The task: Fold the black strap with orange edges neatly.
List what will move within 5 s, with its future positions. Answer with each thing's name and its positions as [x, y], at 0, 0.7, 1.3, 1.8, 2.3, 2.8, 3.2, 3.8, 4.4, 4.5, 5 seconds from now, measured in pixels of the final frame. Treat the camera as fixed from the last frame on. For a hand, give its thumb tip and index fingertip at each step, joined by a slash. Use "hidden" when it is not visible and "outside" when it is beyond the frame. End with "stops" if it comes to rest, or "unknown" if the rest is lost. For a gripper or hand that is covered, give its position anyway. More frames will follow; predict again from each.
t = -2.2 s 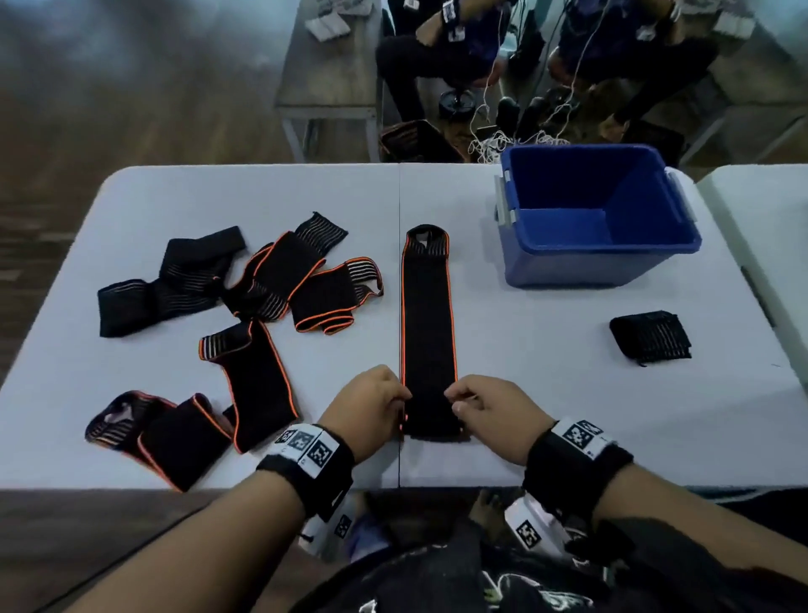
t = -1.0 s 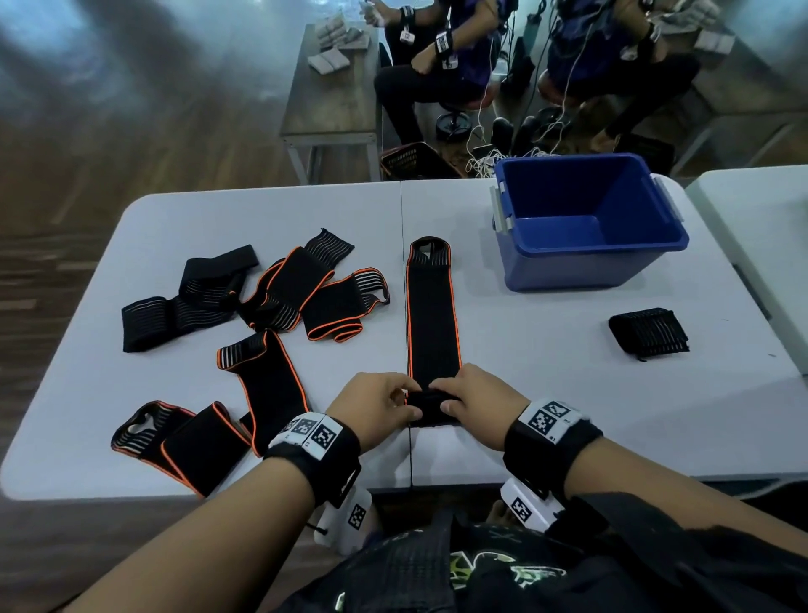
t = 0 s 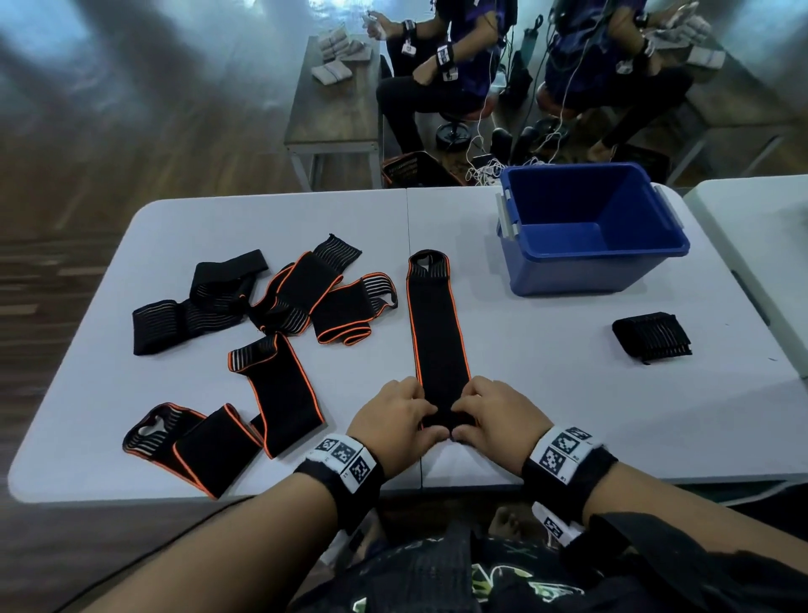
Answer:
black strap with orange edges: [438, 341] [438, 331] [442, 337] [443, 335] [447, 336] [437, 350] [438, 349] [439, 343] [437, 338] [438, 337] [480, 323]
left hand: [448, 426]/[437, 408] [426, 392]/[416, 375] [425, 381]/[425, 388] [417, 388]/[432, 363] [427, 374]/[418, 395] [430, 383]/[423, 372] [418, 396]/[425, 360] [414, 360]/[417, 367] [414, 332]/[406, 347] [417, 331]/[414, 336] [469, 337]/[462, 315]
right hand: [452, 426]/[450, 406] [460, 387]/[458, 376] [471, 383]/[472, 379] [458, 406]/[465, 378] [466, 372]/[487, 397] [463, 374]/[470, 362] [472, 398]/[465, 359] [464, 381]/[469, 379] [460, 344]/[468, 368] [459, 345]/[466, 349] [506, 346]/[498, 328]

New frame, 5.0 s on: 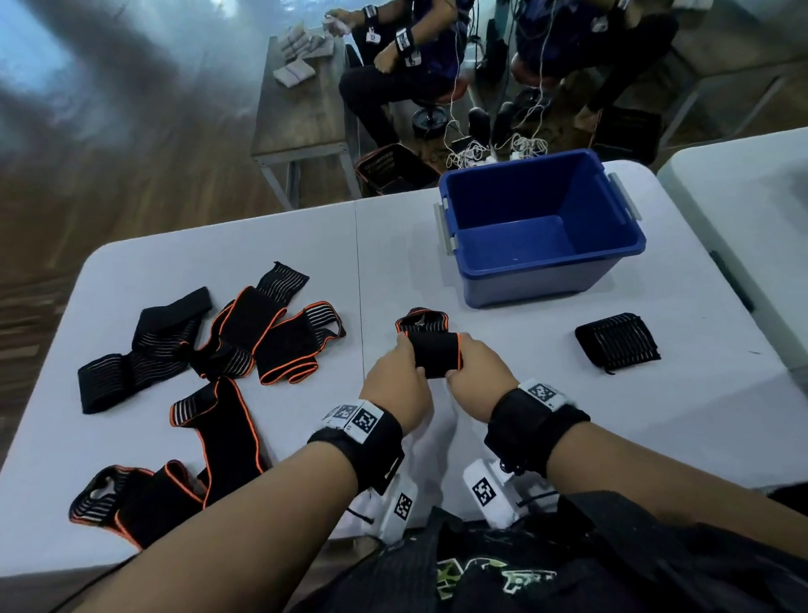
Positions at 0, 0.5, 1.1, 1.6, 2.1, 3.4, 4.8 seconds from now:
black strap with orange edges: [432, 346] [515, 357] [541, 361] [536, 356] stops
black strap with orange edges: [139, 504] [139, 504] [139, 504] [139, 504] [164, 503] [90, 527] [293, 399]
black strap with orange edges: [227, 434] [227, 434] [227, 434] [227, 434] [227, 434] [170, 467] [300, 401]
left hand: [415, 366]/[410, 341] [495, 364]/[492, 363] [471, 368]/[464, 378] [208, 457]/[213, 464] [97, 511]/[103, 503] [14, 475]/outside [308, 304]/[289, 269]
right hand: [456, 372]/[450, 351] [565, 366]/[562, 336] [556, 359]/[555, 341] [339, 419]/[336, 410] [247, 432]/[240, 432] [148, 407]/[154, 407] [321, 298]/[297, 292]

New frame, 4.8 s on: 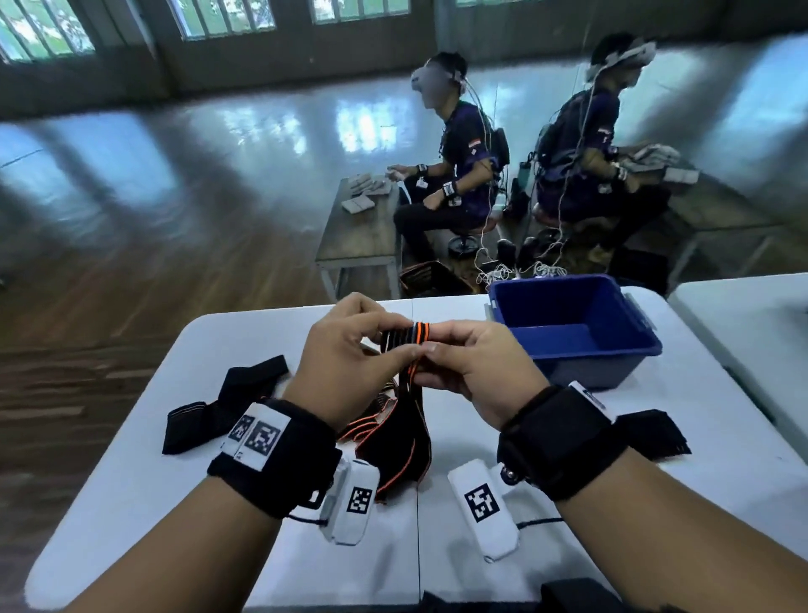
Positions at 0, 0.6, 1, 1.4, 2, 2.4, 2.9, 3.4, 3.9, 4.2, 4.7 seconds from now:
black strap with orange edges: [394, 423] [463, 388] [492, 403] [493, 390] [456, 364] [451, 438] [452, 467] [453, 461] [448, 454] stops
black strap with orange edges: [409, 417] [476, 387] [508, 401] [498, 387] [458, 361] [453, 433] [454, 461] [453, 452] [448, 448] stops
left hand: [425, 346]/[416, 322] [461, 331]/[481, 293] [496, 335]/[484, 302] [479, 339]/[489, 324] [427, 341]/[441, 299] [421, 365]/[436, 341] [426, 389]/[430, 375] [423, 428]/[432, 428] [408, 525]/[429, 507] [439, 559]/[439, 522] [446, 547]/[443, 536]
right hand: [425, 349]/[411, 341] [504, 335]/[488, 316] [521, 332]/[518, 304] [513, 314]/[506, 301] [476, 431]/[457, 402] [479, 496]/[463, 463] [474, 517]/[473, 484] [491, 500]/[483, 492] [497, 518]/[478, 500] [483, 568]/[462, 510] [474, 544]/[465, 522]

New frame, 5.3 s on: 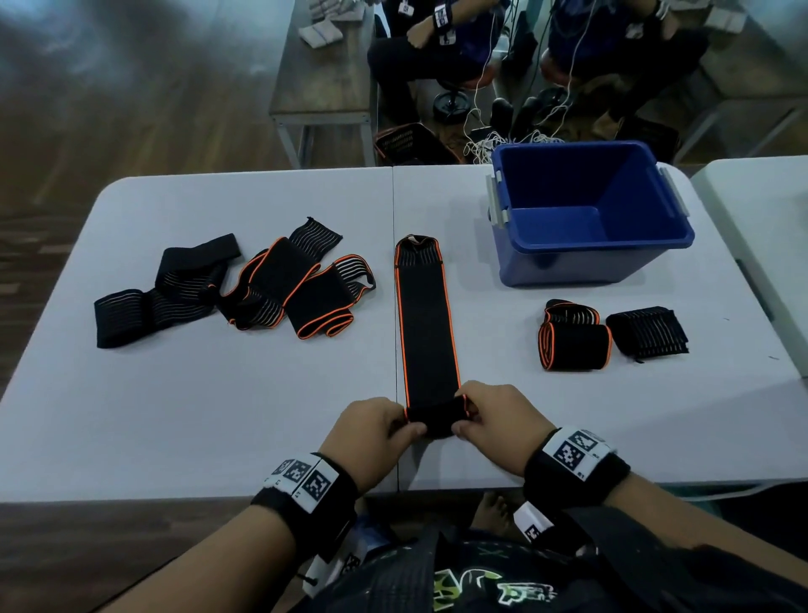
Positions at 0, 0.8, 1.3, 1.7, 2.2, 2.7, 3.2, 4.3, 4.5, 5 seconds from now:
black strap with orange edges: [427, 336] [433, 336] [434, 335] [434, 332] [434, 325] [436, 327] [439, 328] [435, 322] [439, 314] [445, 339]
black strap with orange edges: [428, 336] [435, 336] [435, 335] [435, 332] [436, 325] [437, 327] [440, 328] [436, 322] [440, 314] [447, 340]
left hand: [421, 421]/[399, 436] [429, 400]/[409, 389] [427, 411]/[410, 418] [411, 419]/[421, 397] [415, 392]/[419, 391] [415, 405]/[416, 401] [416, 372]/[403, 388] [412, 384]/[421, 362] [419, 363]/[418, 366] [423, 360]/[405, 388]
right hand: [455, 423]/[457, 407] [453, 424]/[456, 398] [460, 449]/[463, 431] [452, 415]/[443, 385] [457, 393]/[446, 380] [452, 409]/[444, 386] [453, 382]/[459, 385] [453, 384]/[453, 348] [451, 372]/[453, 376] [450, 366]/[470, 391]

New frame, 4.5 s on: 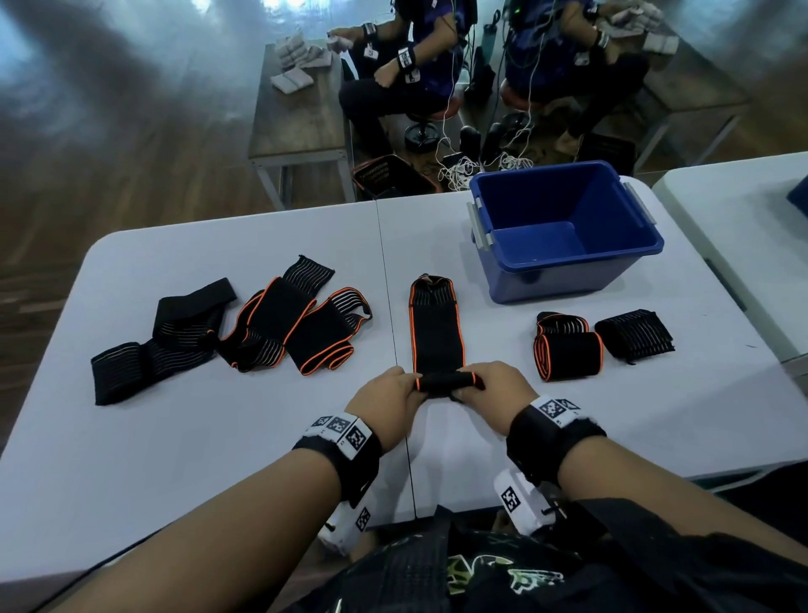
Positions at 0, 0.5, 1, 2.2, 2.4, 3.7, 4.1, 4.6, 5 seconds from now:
black strap with orange edges: [437, 337] [446, 362] [447, 364] [463, 407] [471, 394] [493, 375] stops
black strap with orange edges: [438, 337] [447, 362] [449, 364] [463, 407] [471, 394] [493, 375] stops
black strap with orange edges: [324, 331] [324, 331] [324, 331] [324, 331] [324, 331] [341, 362] [350, 406] [340, 381] [349, 371]
black strap with orange edges: [266, 324] [266, 324] [266, 324] [266, 324] [266, 324] [266, 324] [266, 324] [269, 324] [283, 312]
left hand: [423, 387]/[422, 390] [426, 384]/[412, 414] [413, 409]/[428, 373] [435, 392]/[422, 403] [441, 382]/[436, 401] [351, 398]/[339, 367] [340, 418]/[331, 401] [244, 365]/[249, 355] [276, 330]/[281, 325]
right hand: [455, 392]/[457, 396] [453, 387]/[475, 409] [451, 397]/[464, 384] [475, 389]/[496, 403] [501, 397]/[504, 395] [401, 379]/[401, 375] [363, 373]/[377, 367] [361, 319]/[367, 316] [351, 308]/[360, 292]

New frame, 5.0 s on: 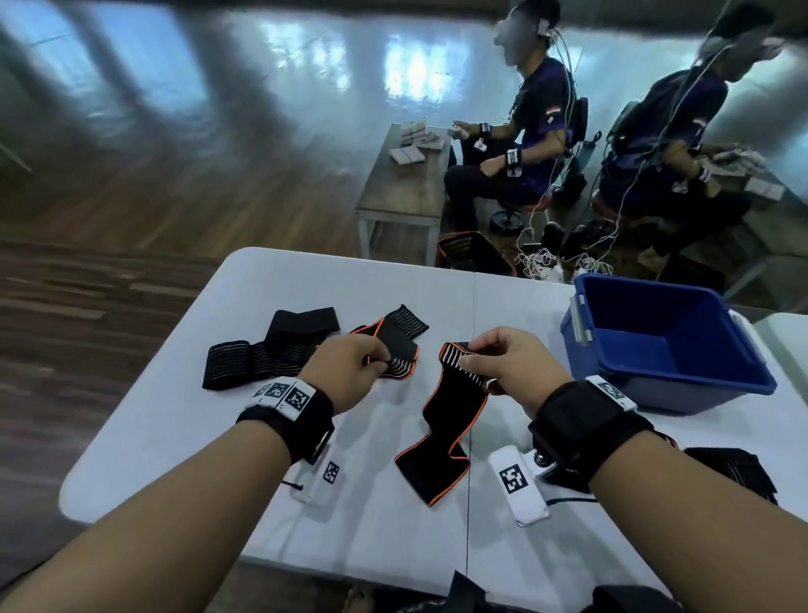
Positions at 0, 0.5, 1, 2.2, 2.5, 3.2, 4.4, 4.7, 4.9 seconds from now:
black strap with orange edges: [446, 421] [464, 404] [493, 347] [485, 352] [483, 322] [532, 339] [468, 434] [462, 448] [464, 441]
black strap with orange edges: [389, 350] [394, 358] [454, 314] [461, 349] [461, 321] [511, 338] [463, 434] [458, 448] [459, 441]
left hand: [381, 364]/[387, 361] [423, 324]/[422, 316] [464, 270]/[466, 261] [474, 241]/[483, 214] [472, 214]/[495, 193] [506, 275]/[507, 258] [440, 362]/[454, 341] [443, 382]/[449, 366] [452, 373]/[454, 357]
right hand: [460, 364]/[470, 352] [492, 308]/[479, 293] [499, 278]/[511, 239] [493, 270]/[523, 271] [467, 318]/[509, 318] [540, 248]/[560, 251] [497, 532]/[472, 482] [488, 540]/[480, 504] [486, 528]/[486, 514]

